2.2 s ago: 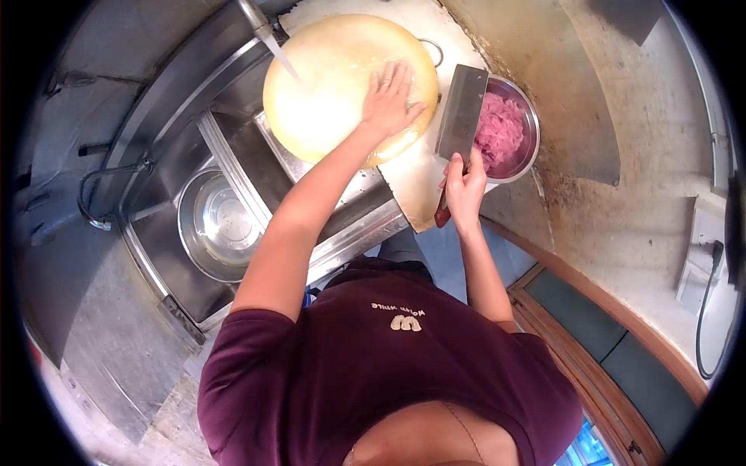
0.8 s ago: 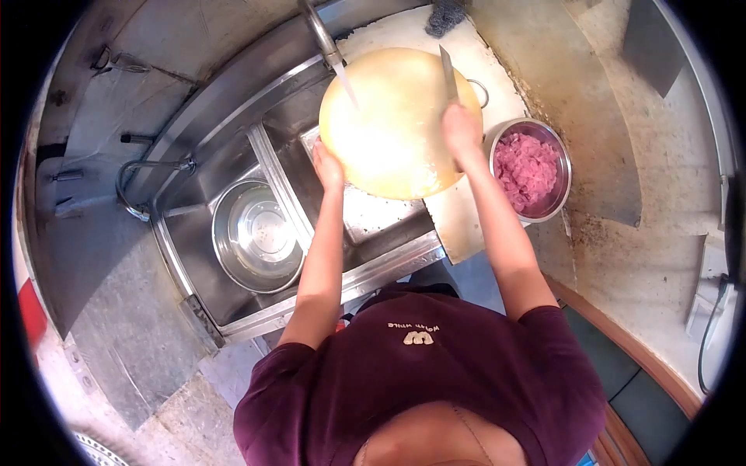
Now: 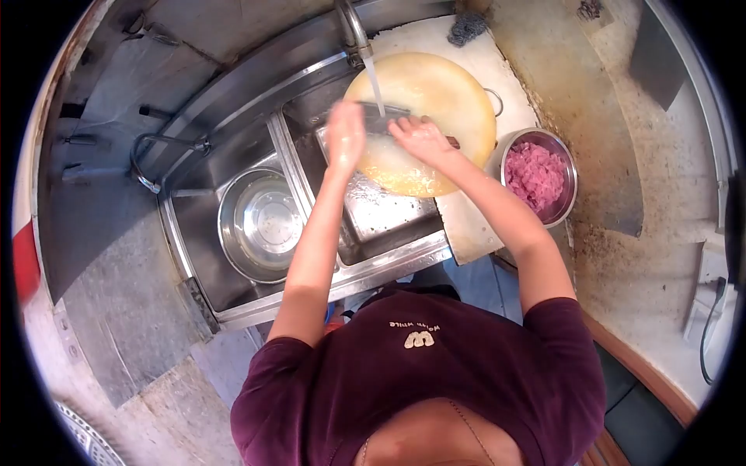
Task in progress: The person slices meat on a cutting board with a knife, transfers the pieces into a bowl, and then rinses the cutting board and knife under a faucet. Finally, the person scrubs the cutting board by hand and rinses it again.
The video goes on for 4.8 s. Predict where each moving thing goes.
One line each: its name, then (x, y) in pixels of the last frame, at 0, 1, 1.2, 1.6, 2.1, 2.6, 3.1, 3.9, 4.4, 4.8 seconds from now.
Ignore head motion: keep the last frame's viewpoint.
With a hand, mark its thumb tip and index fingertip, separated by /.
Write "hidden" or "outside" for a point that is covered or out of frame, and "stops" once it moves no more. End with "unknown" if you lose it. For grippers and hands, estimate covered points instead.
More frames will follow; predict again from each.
cleaver with reddish-brown handle: (390, 120) (391, 119) (411, 133) (412, 117) (422, 114) (416, 124) (473, 106) (465, 84) (354, 148) (476, 116)
curved steel faucet: (353, 24) (353, 24) (353, 24) (353, 24) (353, 24) (354, 32) (370, 44) stops
left hand: (356, 110)/(357, 102) (375, 100)/(360, 84) (414, 101)/(393, 82) (360, 53)/(354, 59) (361, 61)/(364, 65) (363, 59)/(347, 60) (385, 176)/(388, 182) (361, 170)/(371, 171) (311, 164)/(347, 156) (335, 139)/(352, 141)
right hand: (402, 140)/(396, 124) (409, 122)/(409, 128) (426, 132)/(420, 143) (423, 131)/(430, 126) (356, 97)/(349, 101) (445, 162)/(453, 147) (479, 146)/(483, 134) (467, 122)/(469, 114) (379, 185)/(371, 166) (475, 160)/(479, 150)

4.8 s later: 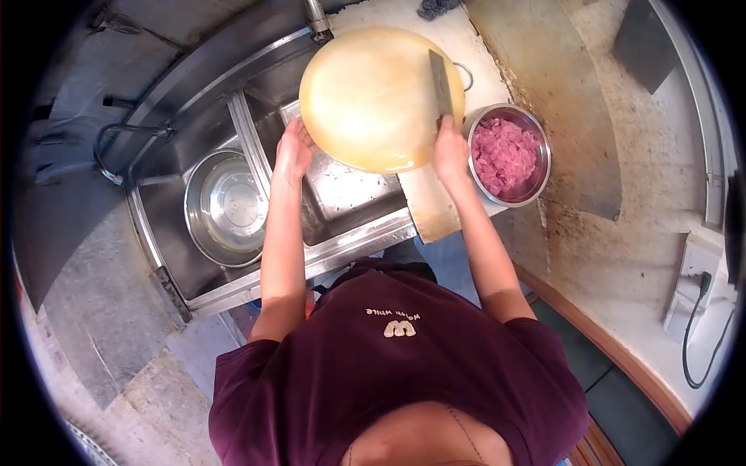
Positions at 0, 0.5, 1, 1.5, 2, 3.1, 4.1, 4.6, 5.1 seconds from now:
cleaver with reddish-brown handle: (442, 90) (319, 144) (444, 94) (425, 96) (378, 155) (370, 171) (366, 182) (322, 93) (325, 82)
round yellow cutting board: (381, 99) (381, 99) (412, 78) (417, 82) (417, 82) (413, 76) (422, 76) stops
curved steel faucet: (316, 15) (316, 15) (316, 15) (316, 15) (316, 15) (316, 15) (316, 15) outside (293, 0)
left hand: (293, 117)/(312, 118) (265, 129)/(304, 120) (317, 82)/(353, 85) (458, 134)/(445, 76) (309, 56)/(302, 71) (349, 54)/(334, 72) (304, 37)/(298, 44) (251, 9)/(284, 16) (339, 56)/(319, 43)
right hand: (440, 135)/(445, 125) (342, 193)/(340, 170) (470, 133)/(464, 133) (458, 146)/(450, 144) (409, 178)/(404, 179) (394, 196)/(393, 198) (390, 201)/(388, 203) (340, 98)/(340, 104) (336, 88)/(332, 98)

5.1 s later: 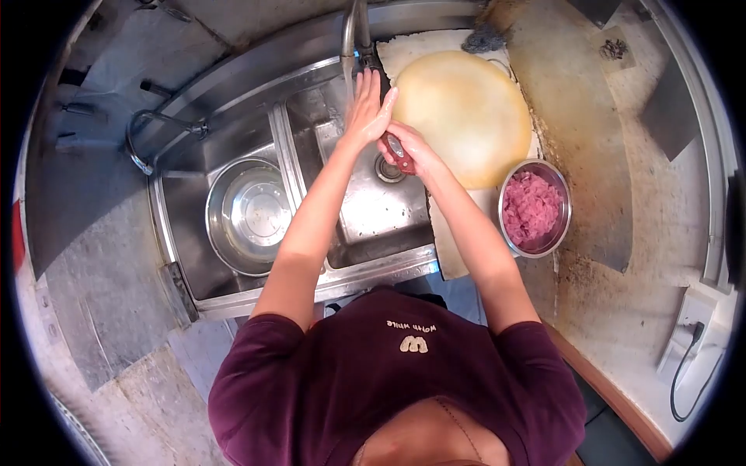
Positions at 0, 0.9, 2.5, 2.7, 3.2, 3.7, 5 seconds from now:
cleaver with reddish-brown handle: (375, 114) (341, 109) hidden hidden hidden (679, 74) (651, 91)
dark cleaver with brass-colored handle: hidden hidden (662, 93) (662, 93) (662, 93) (662, 93) (646, 38)
left hand: (393, 91)/(373, 72) (326, 123)/(333, 128) unknown
right hand: (386, 122)/(381, 131) (363, 135)/(358, 117) unknown

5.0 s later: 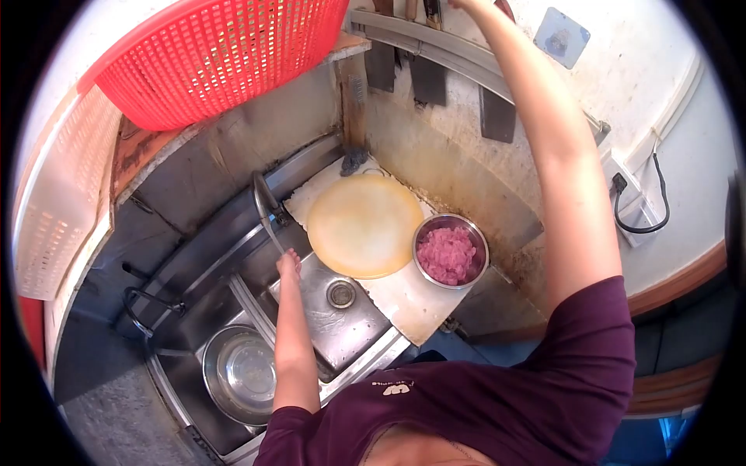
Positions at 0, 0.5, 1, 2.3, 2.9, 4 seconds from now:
curved steel faucet: (261, 193) (261, 193) (261, 193) (261, 193) (265, 200) (279, 189)
dark cleaver with brass-colored handle: (428, 72) (437, 79) (445, 86) hidden hidden hidden

